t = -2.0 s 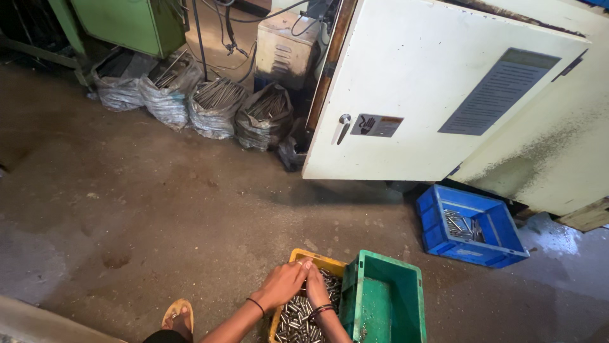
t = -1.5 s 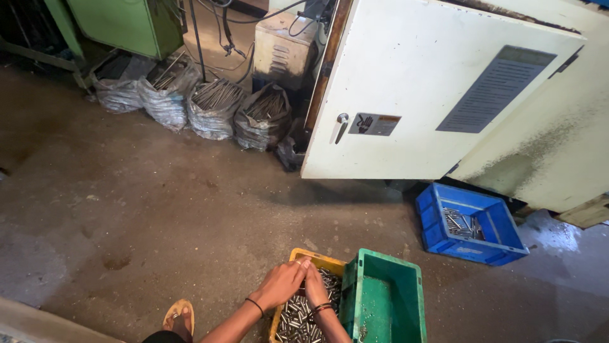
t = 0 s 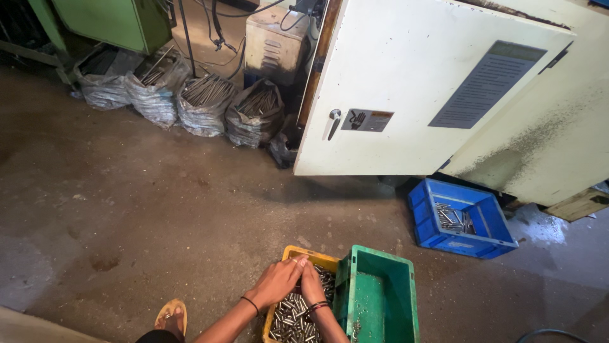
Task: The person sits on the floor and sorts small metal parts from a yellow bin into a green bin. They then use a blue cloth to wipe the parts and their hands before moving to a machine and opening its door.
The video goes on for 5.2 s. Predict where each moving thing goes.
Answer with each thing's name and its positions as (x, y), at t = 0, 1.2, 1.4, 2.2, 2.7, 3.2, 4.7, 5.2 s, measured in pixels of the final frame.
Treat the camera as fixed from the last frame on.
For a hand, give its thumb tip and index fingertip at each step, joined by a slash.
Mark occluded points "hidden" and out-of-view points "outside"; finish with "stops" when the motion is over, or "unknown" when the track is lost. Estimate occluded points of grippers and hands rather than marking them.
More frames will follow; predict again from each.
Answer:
left hand: (302, 261)/(304, 256) (301, 261)/(303, 256) (301, 261)/(303, 256) (300, 263)/(303, 257) (299, 263)/(303, 257) (299, 267)/(303, 260) (287, 252)/(282, 239) (293, 266)/(302, 259)
right hand: (306, 261)/(295, 261) (306, 262)/(296, 261) (306, 262)/(296, 260) (305, 263)/(296, 261) (303, 264)/(295, 263) (306, 267)/(297, 264) (295, 265)/(291, 248) (303, 261)/(304, 249)

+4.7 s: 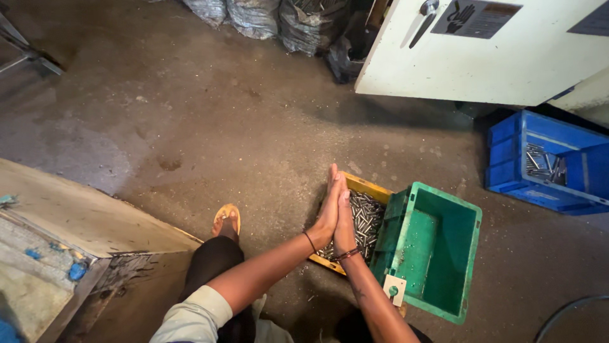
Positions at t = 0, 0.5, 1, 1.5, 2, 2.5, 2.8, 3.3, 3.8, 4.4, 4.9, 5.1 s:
left hand: (337, 179)/(332, 164) (342, 194)/(351, 187) (342, 196)/(350, 190) (348, 197)/(350, 185) (381, 253)/(391, 237) (370, 256)/(376, 230) (359, 254)/(377, 243) (364, 244)/(375, 229) (403, 223)/(408, 203) (294, 82)/(315, 50) (216, 58)/(233, 13) (214, 33)/outside
right hand: (345, 193)/(341, 175) (353, 189)/(355, 177) (351, 194)/(349, 185) (355, 191)/(350, 183) (360, 198)/(361, 183) (355, 213)/(353, 194) (363, 232)/(360, 215) (359, 231)/(366, 214) (371, 185)/(378, 164) (203, 50)/(220, 16) (129, 15)/outside (166, 2)/outside

